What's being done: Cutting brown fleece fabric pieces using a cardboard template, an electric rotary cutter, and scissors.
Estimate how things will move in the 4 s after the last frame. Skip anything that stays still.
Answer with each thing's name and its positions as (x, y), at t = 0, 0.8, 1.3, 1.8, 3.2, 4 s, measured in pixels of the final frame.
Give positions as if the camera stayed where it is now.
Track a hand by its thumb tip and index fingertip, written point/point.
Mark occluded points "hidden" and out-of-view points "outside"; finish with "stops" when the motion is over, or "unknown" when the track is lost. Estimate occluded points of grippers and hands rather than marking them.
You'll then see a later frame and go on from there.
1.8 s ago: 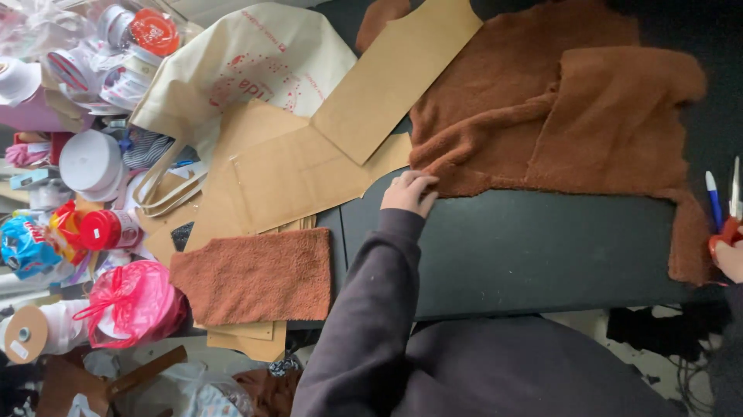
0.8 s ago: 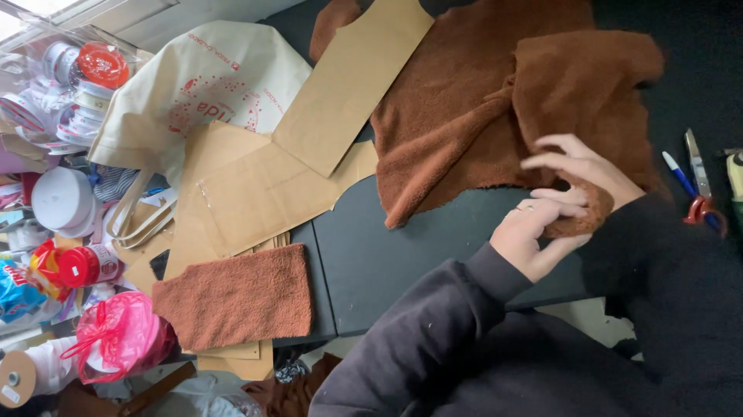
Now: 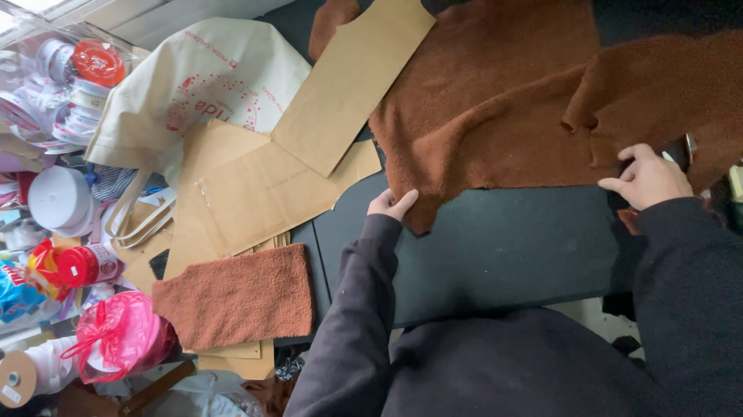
large brown fleece fabric: (522, 110) (463, 102) (484, 239) (471, 230) (472, 233) (483, 212)
left hand: (412, 195)/(407, 190) (308, 115)/(308, 93) (373, 340)/(362, 318) (351, 282)/(370, 284) (377, 269)/(370, 262) (444, 300)/(406, 264)

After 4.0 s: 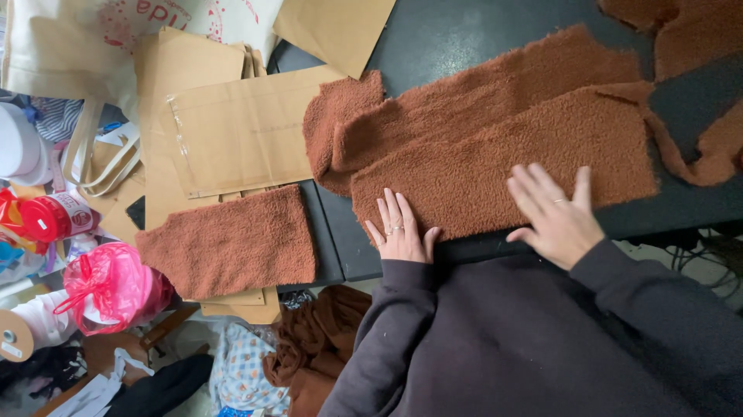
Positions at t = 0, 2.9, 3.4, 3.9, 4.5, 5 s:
large brown fleece fabric: (493, 145) (493, 145) (493, 145) (493, 145) (456, 120) (429, 115)
long cardboard template with curved cutout: (337, 29) outside (377, 92) (496, 177) (478, 175) (478, 175)
blue and white pen: hidden hidden (517, 236) (668, 181) (634, 77) (642, 100)
left hand: (441, 229)/(397, 195) (334, 20)/(314, 21) (337, 206)/(319, 194) (381, 231)/(374, 221) (346, 182)/(344, 167) (332, 171)/(323, 169)

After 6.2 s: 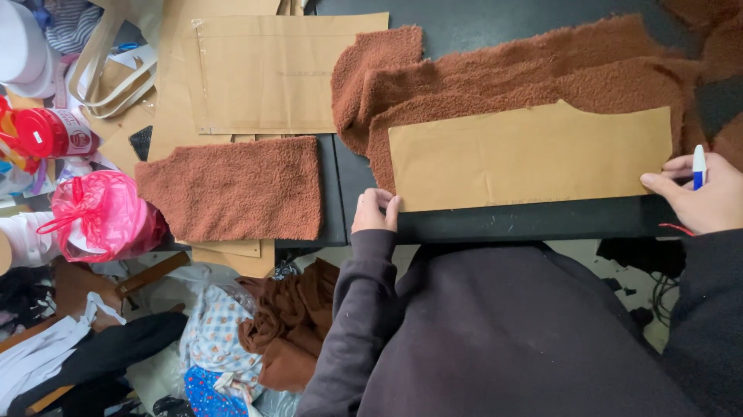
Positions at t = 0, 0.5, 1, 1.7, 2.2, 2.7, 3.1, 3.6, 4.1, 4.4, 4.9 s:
long cardboard template with curved cutout: (532, 156) (523, 170) stops
blue and white pen: (699, 170) outside (690, 195) (705, 222) (679, 257) (722, 232) (632, 148) (707, 154) (696, 165) (693, 135) (378, 166)
left hand: (401, 200)/(393, 203) (598, 211)/(608, 190) (618, 216)/(644, 167) (615, 214)/(644, 164) (615, 214)/(644, 162) (601, 215)/(630, 170) (559, 198)/(564, 147) (563, 198)/(567, 143) (561, 202)/(565, 149) (519, 203)/(520, 158) (437, 208)/(438, 187)
right hand: (650, 182)/(676, 182) outside/(726, 175) (685, 189)/(680, 177) (687, 200)/(681, 195) (658, 233)/(656, 229) (710, 221)/(692, 218) (606, 143)/(605, 136) (673, 145)/(679, 145) (648, 155)/(650, 154) (659, 129)/(658, 132) (375, 178)/(374, 177)

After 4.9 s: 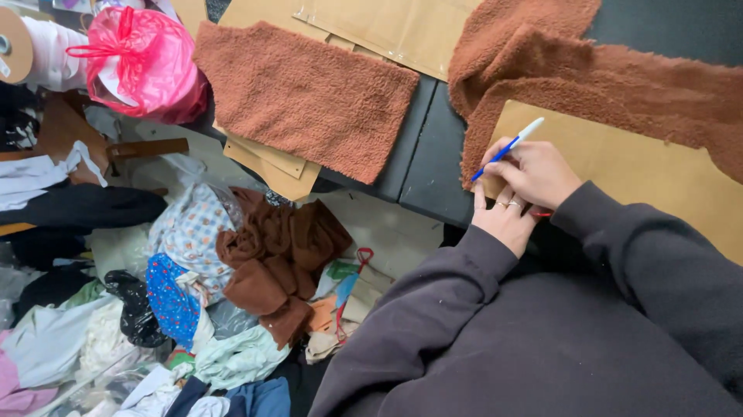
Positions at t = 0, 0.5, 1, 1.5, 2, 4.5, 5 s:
long cardboard template with curved cutout: (639, 180) (639, 180) (639, 180) (639, 180) (639, 180) outside outside
blue and white pen: (507, 148) (536, 47) (520, 91) (582, 110) outside outside outside
left hand: (529, 218)/(541, 197) (525, 209)/(547, 175) (529, 209)/(544, 180) (547, 182)/(532, 129) (561, 203)/(530, 131) (316, 33)/(288, 38) (660, 301)/(672, 302)
right hand: (498, 160)/(493, 157) (523, 77)/(523, 78) (502, 120)/(498, 119) (551, 113)/(552, 106) (726, 177)/(732, 175) outside (668, 408)/(662, 401)

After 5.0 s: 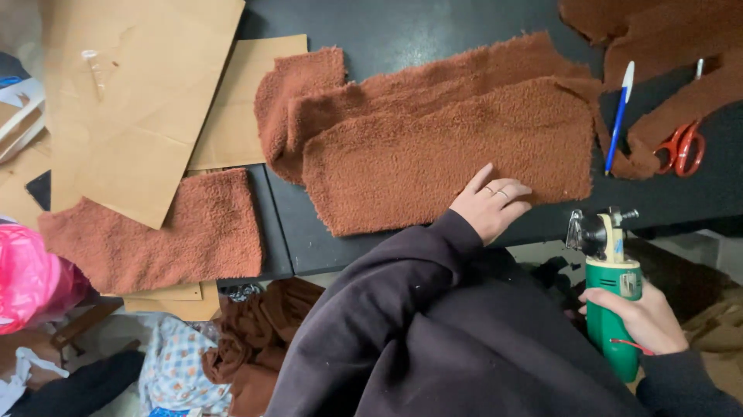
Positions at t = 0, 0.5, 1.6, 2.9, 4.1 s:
green electric rotary cutter: (612, 290) (594, 271) (597, 258) (591, 225) (637, 234)
left hand: (512, 217)/(523, 210) (530, 214)/(552, 193) (526, 213)/(550, 198) (527, 210)/(551, 194) (554, 190)/(566, 156)
right hand: (594, 290)/(592, 285) (575, 276)/(576, 270) (575, 266)/(578, 264) (571, 222)/(570, 219) (610, 240)/(616, 225)

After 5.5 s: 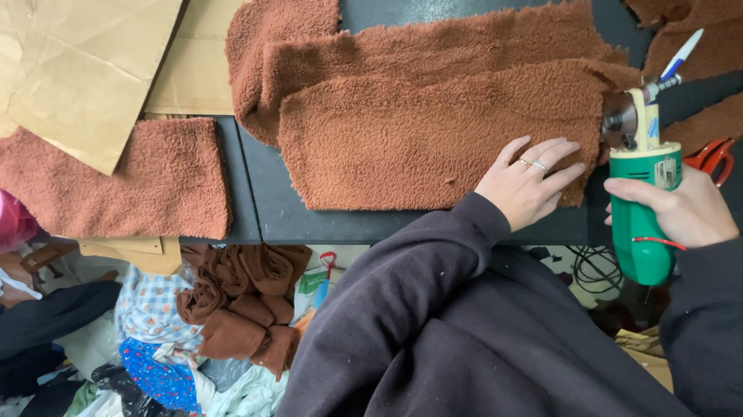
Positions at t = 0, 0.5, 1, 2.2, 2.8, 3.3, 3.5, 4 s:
green electric rotary cutter: (642, 185) (666, 122) (684, 74) (650, 73) (606, 82) (605, 49) (602, 25) (564, 24)
left hand: (557, 190)/(581, 164) (558, 189)/(583, 159) (562, 183)/(585, 152) (566, 180)/(587, 147) (565, 178)/(590, 142) (537, 171)/(562, 148) (487, 150)/(493, 115) (481, 146)/(481, 104)

